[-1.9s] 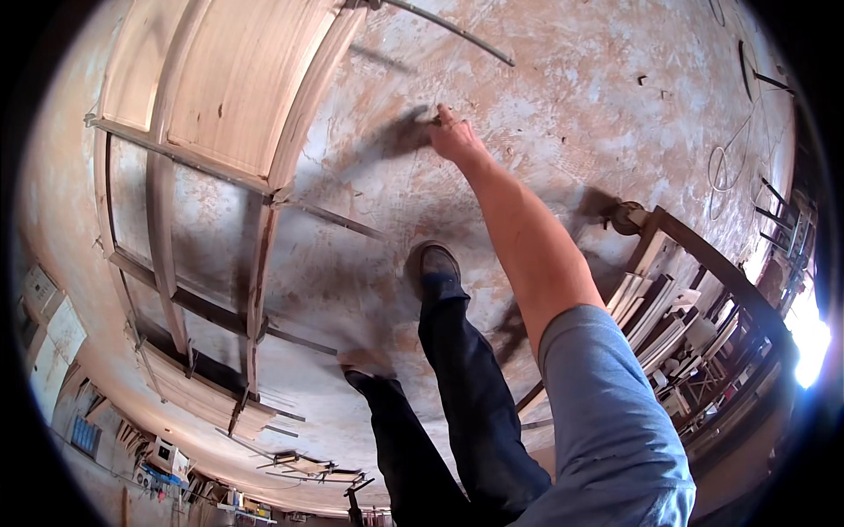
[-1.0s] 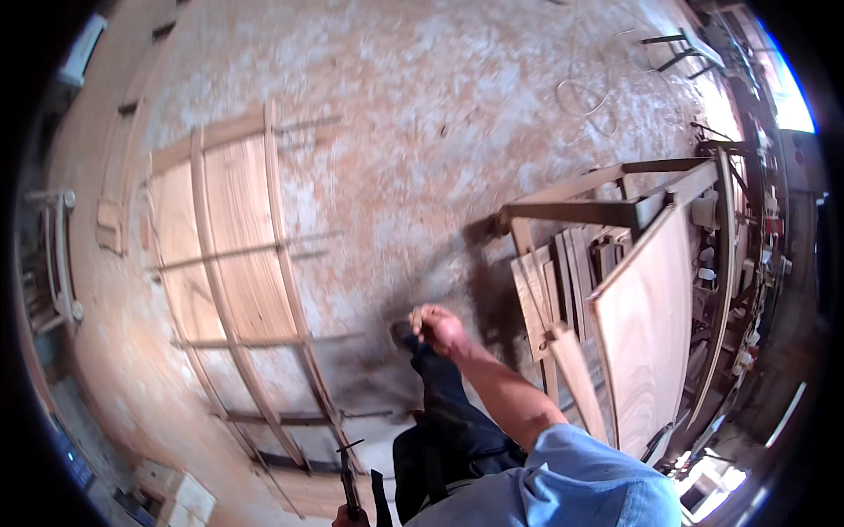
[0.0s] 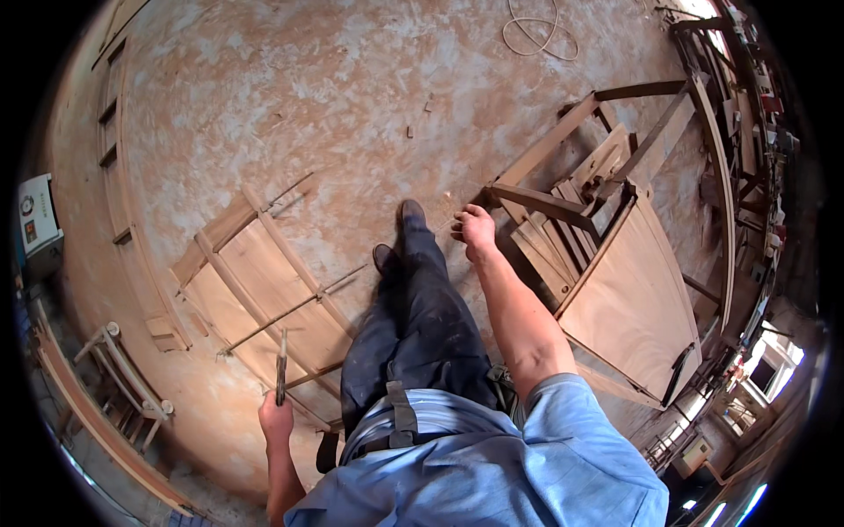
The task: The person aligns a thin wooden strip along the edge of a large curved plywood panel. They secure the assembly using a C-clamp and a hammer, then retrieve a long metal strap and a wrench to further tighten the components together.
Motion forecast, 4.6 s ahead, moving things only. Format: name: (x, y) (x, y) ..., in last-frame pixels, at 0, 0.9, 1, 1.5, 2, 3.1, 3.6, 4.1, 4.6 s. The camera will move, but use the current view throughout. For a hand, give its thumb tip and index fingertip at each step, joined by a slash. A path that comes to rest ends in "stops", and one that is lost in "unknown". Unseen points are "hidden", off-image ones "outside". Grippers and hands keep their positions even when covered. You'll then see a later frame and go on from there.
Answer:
black C-clamp: (281, 375) (328, 230) (319, 231) (305, 218) (276, 165) (681, 357) (667, 380) (640, 420) (630, 412)
small wood block: (448, 198) (476, 168) (476, 168) (476, 168) hidden hidden hidden hidden hidden
small wood block: (409, 132) (409, 132) (409, 132) (408, 136) hidden (575, 421) (608, 387) hidden hidden
left hand: (285, 399)/(283, 400) (308, 246)/(312, 230) (300, 246)/(305, 229) (301, 229)/(298, 219) (266, 175)/(268, 166) (663, 384)/(659, 371) (654, 399)/(651, 393) (628, 438)/(625, 431) (620, 428)/(617, 423)
right hand: (459, 212)/(459, 206) (408, 170)/(411, 162) (407, 162)/(408, 153) (405, 141)/(405, 137) (415, 131)/(414, 116) (580, 418)/(581, 413) (608, 387)/(608, 383) (626, 366)/(625, 362) (620, 361)/(618, 357)

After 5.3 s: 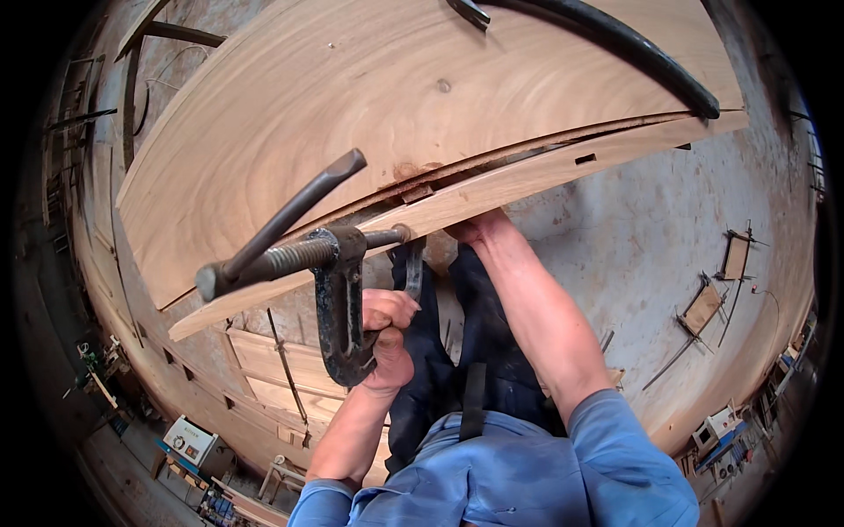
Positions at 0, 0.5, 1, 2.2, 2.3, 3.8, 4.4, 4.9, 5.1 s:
black C-clamp: (339, 310) (344, 272) (334, 255) (441, 227) (448, 226) (453, 233) (435, 226) stops
left hand: (396, 343)/(384, 318) (411, 309)/(391, 279) (413, 292)/(394, 262) (484, 252)/(458, 245) (495, 256)/(460, 245) (510, 254)/(468, 244) (504, 259)/(455, 243) stops
right hand: (445, 161)/(420, 166) (451, 162)/(408, 169) (447, 165)/(408, 170) (392, 198)/(344, 118) (389, 193)/(366, 115) (352, 216)/(330, 99) (358, 209)/(330, 104) (332, 229)/(341, 125) (360, 233)/(347, 118)

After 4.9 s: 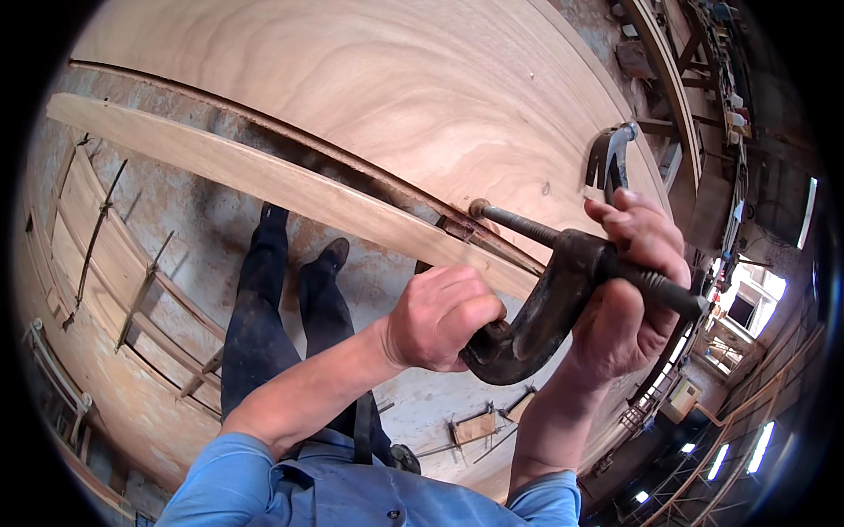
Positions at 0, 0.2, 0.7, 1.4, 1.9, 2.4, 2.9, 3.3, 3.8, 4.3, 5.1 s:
black C-clamp: (551, 306) (550, 304) (549, 309) (557, 309) (558, 308) (554, 305) (558, 309) (557, 303) (565, 307) (562, 312) (540, 325)
right hand: (616, 297)/(630, 231) (603, 305)/(635, 234) (617, 357)/(699, 197) (642, 398)/(643, 376) (714, 272)/(708, 226) (661, 324)/(668, 308) (682, 258)/(684, 169) (646, 285)/(683, 245) (669, 305)/(670, 251) (655, 327)/(654, 310) (559, 337)/(584, 299)

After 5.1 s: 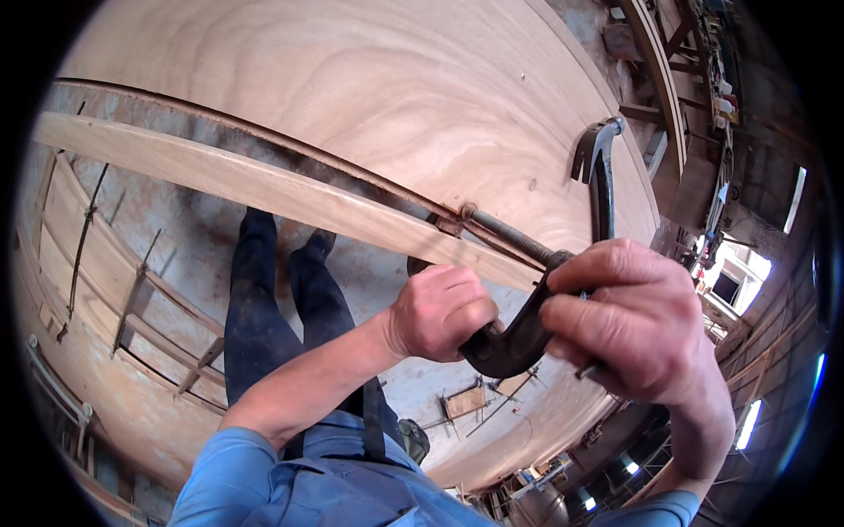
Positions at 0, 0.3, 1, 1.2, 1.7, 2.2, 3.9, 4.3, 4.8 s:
black C-clamp: (530, 323) (545, 314) (555, 305) (555, 303) (560, 299) (552, 303) (568, 303) stops
claw hammer: (603, 200) (603, 200) (603, 200) (603, 200) (603, 200) (603, 200) (463, 370) (463, 367) (462, 389)
left hand: (483, 328)/(487, 311) (487, 329)/(492, 307) (494, 325)/(492, 308) (493, 328)/(493, 306) (492, 326)/(493, 306) (487, 318)/(486, 303) (314, 176)/(351, 143) (314, 179)/(351, 144) (325, 189)/(356, 154)
right hand: (547, 340)/(569, 307) (624, 208)/(587, 235) (615, 314)/(636, 254) (601, 317)/(641, 264) (589, 307)/(619, 269) (591, 278)/(585, 272) (518, 355)/(521, 348) (518, 355)/(522, 348) (515, 352)/(516, 345)

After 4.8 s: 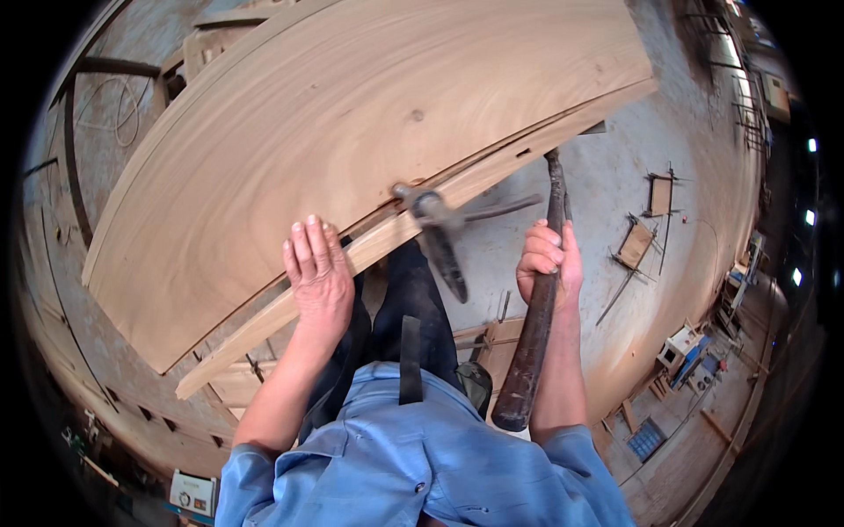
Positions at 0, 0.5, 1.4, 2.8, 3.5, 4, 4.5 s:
claw hammer: (545, 283) (542, 302) (555, 269) (561, 254) (452, 379) (404, 331) (412, 329)
thin wooden strip: (402, 227) (402, 227) (402, 227) (389, 234) (354, 264) stops
large curved plywood panel: (356, 138) (356, 138) (356, 138) (356, 138) (349, 150) (322, 135) (330, 139)
left hand: (332, 254)/(322, 225) (345, 255)/(336, 224) (359, 313)/(351, 289) (335, 275)/(348, 252) (130, 316)/(140, 327) (120, 315)/(134, 306) (123, 320)/(138, 312)
right hand: (567, 222)/(551, 224) (555, 235)/(535, 235) (551, 269)/(542, 280) (552, 258)/(548, 268) (439, 383)/(441, 388) (387, 342)/(402, 332) (393, 338)/(397, 335)

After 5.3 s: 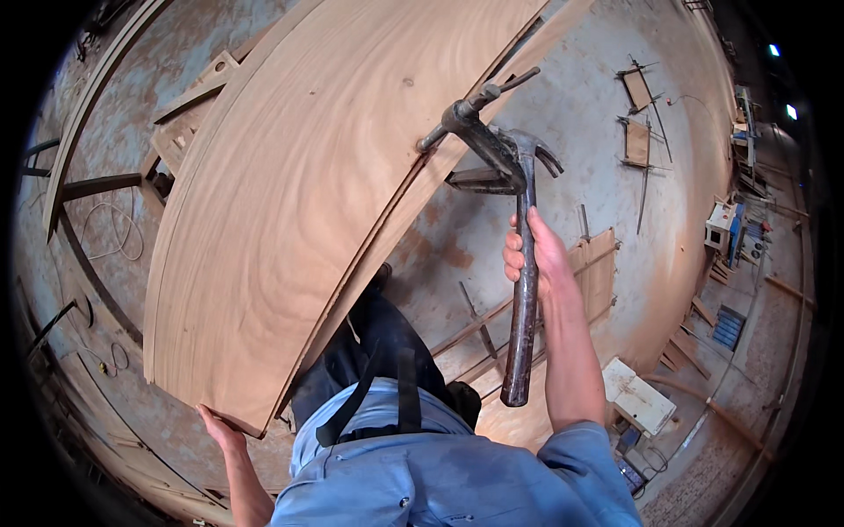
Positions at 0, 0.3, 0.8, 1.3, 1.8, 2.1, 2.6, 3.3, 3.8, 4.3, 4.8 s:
claw hammer: (525, 257) (524, 255) (526, 238) (522, 233) (522, 224) (526, 207) (541, 307) (509, 330) (489, 337) (444, 332) (472, 332)
thin wooden strip: (419, 195) (419, 195) (422, 194) (415, 199) (417, 197) (421, 187) (403, 215) (379, 266) (390, 244) (387, 233) (399, 222)
large curved plywood panel: (336, 158) (326, 161) (320, 158) (316, 158) (319, 155) (321, 146) (316, 171) (290, 216) (299, 205) (293, 201) (312, 174)
left hand: (198, 405)/(206, 394) (198, 406)/(209, 399) (214, 409)/(224, 398) (233, 420)/(246, 407) (236, 422)/(247, 406) (237, 420)/(247, 406) (241, 425)/(250, 412) (252, 421)/(259, 413) (252, 418)/(258, 413) (244, 417)/(256, 423) (215, 388)/(209, 398)
right hand: (535, 210)/(515, 222) (529, 198)/(513, 211) (531, 183)/(515, 200) (527, 176)/(510, 190) (528, 162)/(512, 176) (533, 145)/(520, 161) (538, 253)/(524, 267) (487, 274)/(466, 287) (483, 272)/(468, 294) (450, 265)/(435, 291) (472, 268)/(459, 289)

